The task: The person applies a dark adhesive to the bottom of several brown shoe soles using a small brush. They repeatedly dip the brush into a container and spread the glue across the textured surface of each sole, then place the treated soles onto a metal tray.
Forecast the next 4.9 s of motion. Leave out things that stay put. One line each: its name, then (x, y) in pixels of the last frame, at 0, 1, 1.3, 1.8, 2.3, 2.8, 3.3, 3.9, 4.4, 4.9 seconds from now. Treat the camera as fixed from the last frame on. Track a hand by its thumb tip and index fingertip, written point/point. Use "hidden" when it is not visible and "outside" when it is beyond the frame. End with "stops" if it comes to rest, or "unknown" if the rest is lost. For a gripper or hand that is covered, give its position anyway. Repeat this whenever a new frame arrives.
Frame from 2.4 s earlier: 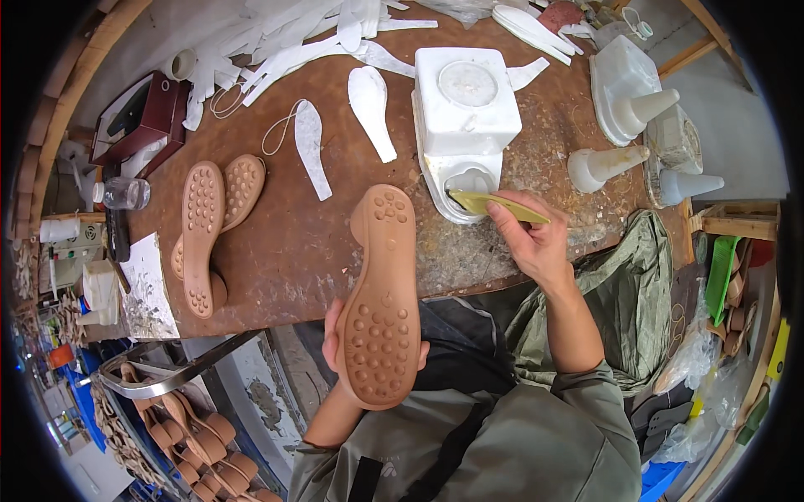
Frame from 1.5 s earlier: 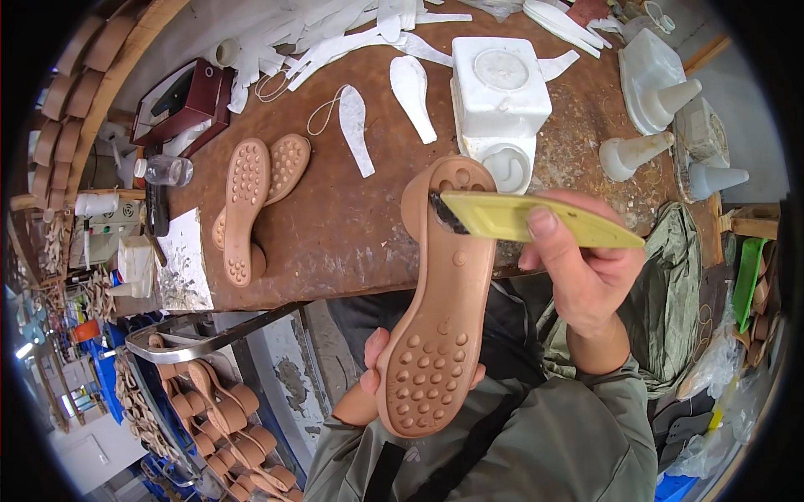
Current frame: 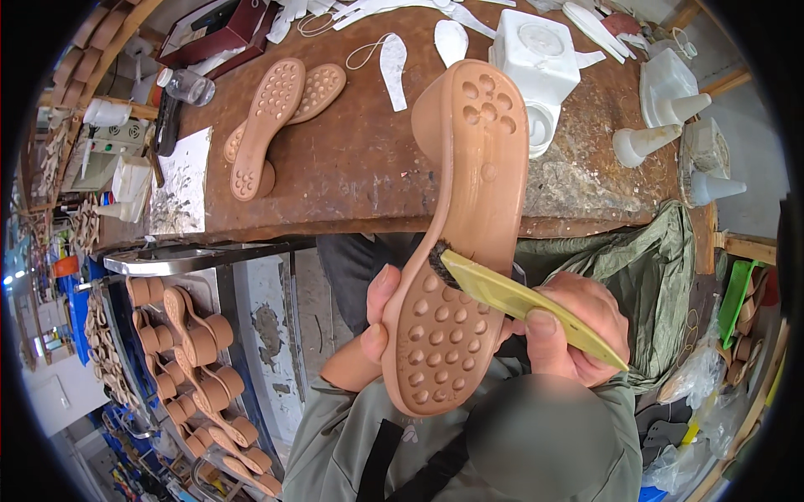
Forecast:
yellow-green glue brush: (528, 305) (541, 264) (562, 138) (554, 144) (543, 184) (492, 264) (467, 371) (464, 393) (484, 402) (505, 402)
brown heeled shoe sole: (467, 238) (455, 194) (434, 152) (443, 145) (450, 156) (446, 180) (437, 230) (465, 285) (478, 315) (485, 333)
left hand: (352, 300)/(416, 250) (481, 261)/(455, 182) (471, 211)/(386, 153) (472, 208)/(404, 167) (397, 208)/(415, 170) (325, 284)/(373, 199) (463, 347)/(336, 288) (475, 373)/(376, 278) (474, 399)/(423, 289) (463, 411)/(457, 287)
right hand: (522, 311)/(539, 284) (547, 261)/(547, 239) (562, 136)/(562, 129) (552, 141)/(551, 137) (552, 177)/(547, 168) (496, 269)/(502, 240) (468, 375)/(474, 354) (465, 394)/(466, 386) (486, 404)/(479, 391) (518, 404)/(507, 393)

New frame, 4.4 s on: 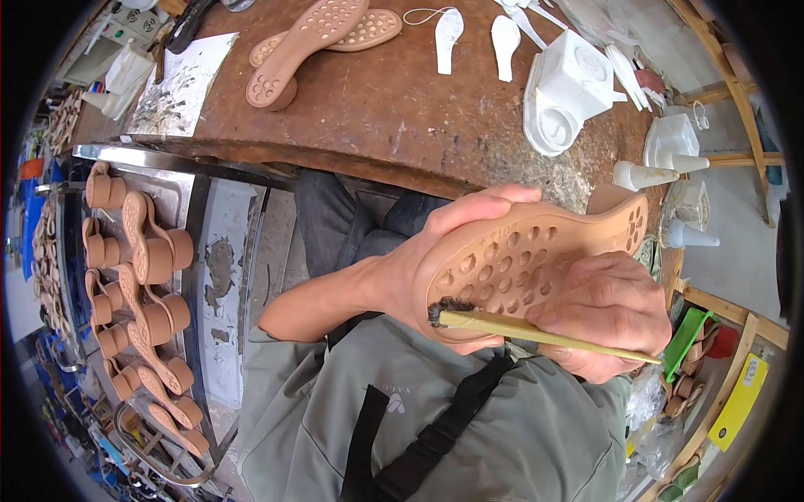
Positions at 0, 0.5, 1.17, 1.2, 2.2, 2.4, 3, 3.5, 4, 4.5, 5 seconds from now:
yellow-green glue brush: (540, 334) (552, 340) (591, 200) (584, 198) (528, 255) (527, 274) (524, 247) (578, 150) (575, 148) (580, 174) (578, 215)
brown heeled shoe sole: (534, 251) (528, 274) (474, 207) (478, 212) (479, 209) (479, 207) (465, 217) (463, 191) (470, 172) (504, 171) (525, 183)
left hand: (492, 350)/(507, 205) (475, 364)/(522, 218) (395, 179)/(487, 117) (396, 174)/(488, 120) (377, 136)/(510, 118) (387, 136)/(512, 119) (397, 143)/(487, 138) (434, 201)/(475, 204) (447, 173)/(475, 177) (469, 173)/(504, 184) (481, 206)/(524, 206)
right hand: (533, 341)/(547, 316) (562, 343)/(557, 329) (607, 204)/(601, 184) (594, 200)/(594, 181) (524, 270)/(545, 239) (526, 286)/(543, 260) (537, 240)/(539, 226) (579, 149)/(579, 144) (576, 144)/(570, 143) (587, 172)/(584, 162) (576, 217)/(585, 202)

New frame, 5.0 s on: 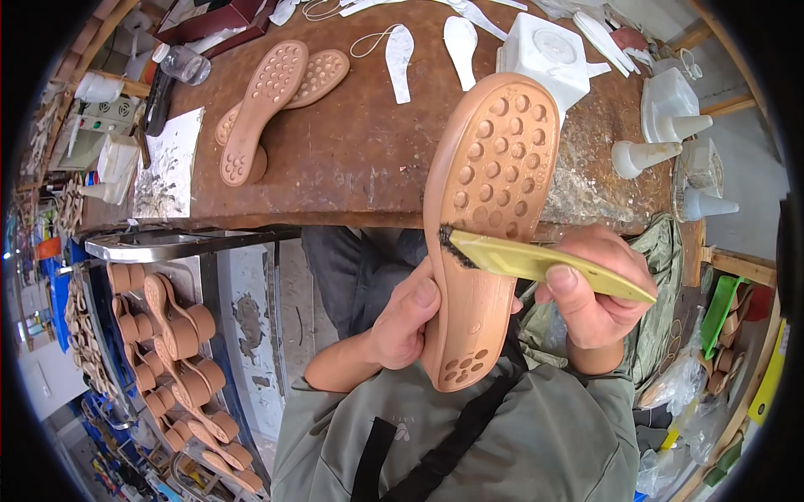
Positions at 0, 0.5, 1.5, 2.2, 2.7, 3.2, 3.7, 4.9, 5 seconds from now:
yellow-green glue brush: (545, 264) (539, 347) (508, 421) (505, 431) (513, 425) (554, 387) (584, 179) (527, 125) (542, 135)
brown heeled shoe sole: (485, 232) (476, 252) (478, 271) (497, 325) (498, 346) (495, 341) (466, 256) (195, 426) (188, 421)
left hand: (428, 280)/(495, 249) (416, 290)/(487, 240) (426, 236)/(504, 233) (489, 270)/(538, 295) (506, 286)/(537, 305) (498, 281)/(522, 307) (423, 241)/(481, 229) (212, 425)/(208, 443) (216, 433)/(211, 458)
right hand: (544, 266)/(552, 247) (538, 353)/(548, 335) (505, 423)/(515, 413) (515, 426)/(507, 427) (523, 416)/(514, 419) (564, 396)/(551, 379) (590, 174)/(581, 166) (547, 115)/(531, 136) (559, 129)/(550, 148)

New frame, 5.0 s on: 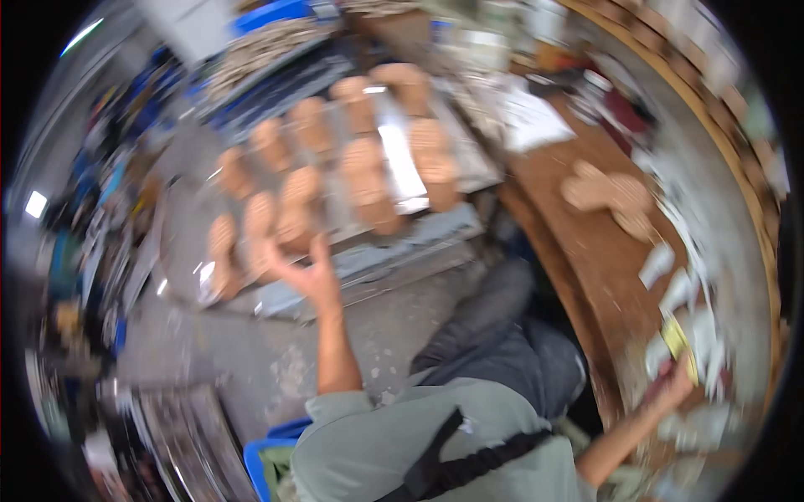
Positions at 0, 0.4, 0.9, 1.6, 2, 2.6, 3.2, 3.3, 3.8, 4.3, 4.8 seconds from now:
yellow-green glue brush: (680, 348) (673, 373) (671, 390) (665, 377) (662, 377) (662, 381) (672, 397) (680, 392) (686, 395) (687, 399) (663, 406)
brown heeled shoe sole: (607, 192) (613, 195) (621, 259) (664, 280) (643, 307) (625, 327) (623, 337) (628, 346) (648, 367) (652, 369) (666, 363)
left hand: (319, 238)/(274, 238) (617, 206)/(615, 186) (609, 282)/(626, 255) (651, 309)/(655, 233) (620, 346)/(632, 293) (605, 336)/(605, 309) (604, 308)/(608, 333) (604, 311)/(613, 348) (617, 333)/(629, 375) (617, 344)/(629, 383) (628, 336)/(645, 377)
right hand: (686, 351)/(677, 355) (679, 375)/(679, 367) (677, 393)/(677, 387) (665, 377)/(668, 375) (662, 376)/(664, 374) (665, 378)/(663, 377) (679, 395)/(675, 393) (686, 392)/(683, 390) (689, 396)/(690, 390) (688, 398)/(692, 396) (659, 407)/(669, 404)

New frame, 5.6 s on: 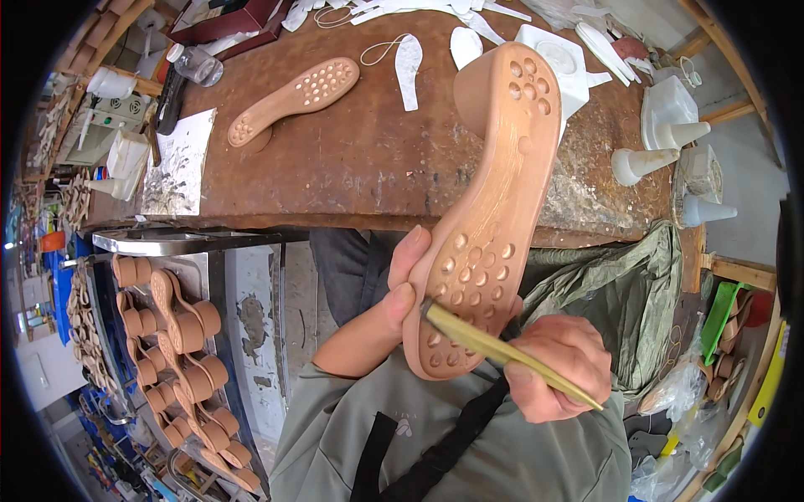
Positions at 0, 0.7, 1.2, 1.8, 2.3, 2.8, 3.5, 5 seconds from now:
yellow-green glue brush: (509, 354) (582, 156) (559, 156) (543, 212) (505, 297) (490, 376) (501, 399) (524, 252)
brown heeled shoe sole: (494, 213) (451, 155) (450, 153) (474, 158) (468, 193) (480, 248) (498, 321) (444, 295)
left hand: (371, 246)/(492, 209) (480, 218)/(405, 153) (470, 219)/(407, 164) (494, 247)/(434, 174) (337, 276)/(408, 186) (506, 341)/(366, 296) (487, 389)/(448, 295) (331, 280)/(446, 184)
right hand: (504, 355)/(522, 340) (583, 157)/(581, 153) (555, 154)/(555, 147) (544, 213)/(545, 197) (503, 302)/(511, 280) (486, 378)/(496, 363) (502, 399)/(503, 392) (526, 257)/(533, 239)

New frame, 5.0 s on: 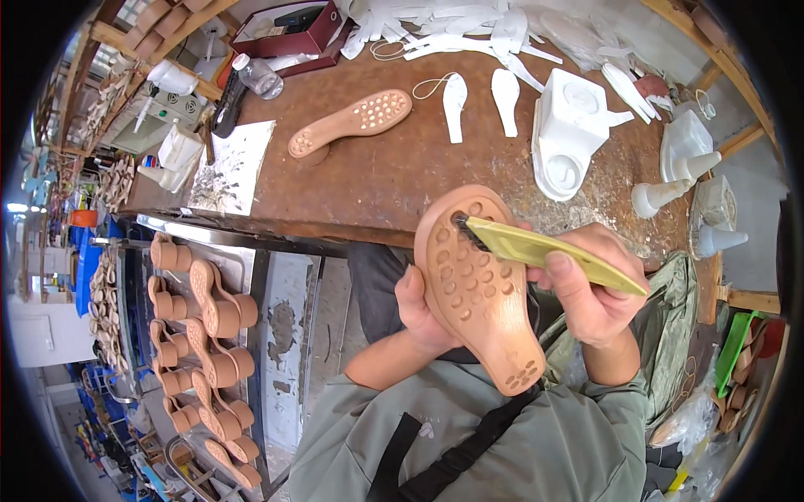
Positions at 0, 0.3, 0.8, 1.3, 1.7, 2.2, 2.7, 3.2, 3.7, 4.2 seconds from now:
yellow-green glue brush: (548, 252) (529, 271) (523, 311) (549, 288) (600, 283) (545, 296) (543, 261) (553, 263) (624, 193) (591, 190)
brown heeled shoe sole: (482, 289) (485, 289) (482, 281) (486, 281) (482, 272) (484, 280) (476, 268) (477, 261) (485, 272) (487, 262)
left hand: (391, 268)/(488, 200) (406, 253)/(499, 201) (392, 244)/(499, 201) (416, 250)/(510, 207) (438, 214)/(476, 192) (442, 216)/(493, 206) (432, 216)/(483, 192) (438, 204)/(479, 183) (440, 211)/(498, 206) (457, 269)/(500, 267)
right hand: (549, 257)/(555, 242) (531, 279)/(535, 258) (524, 321)/(528, 297) (551, 299)/(557, 271) (604, 295)/(602, 263) (539, 313)/(474, 326) (519, 291)/(457, 310) (522, 298)/(469, 300) (638, 183)/(630, 174) (589, 188)/(589, 181)

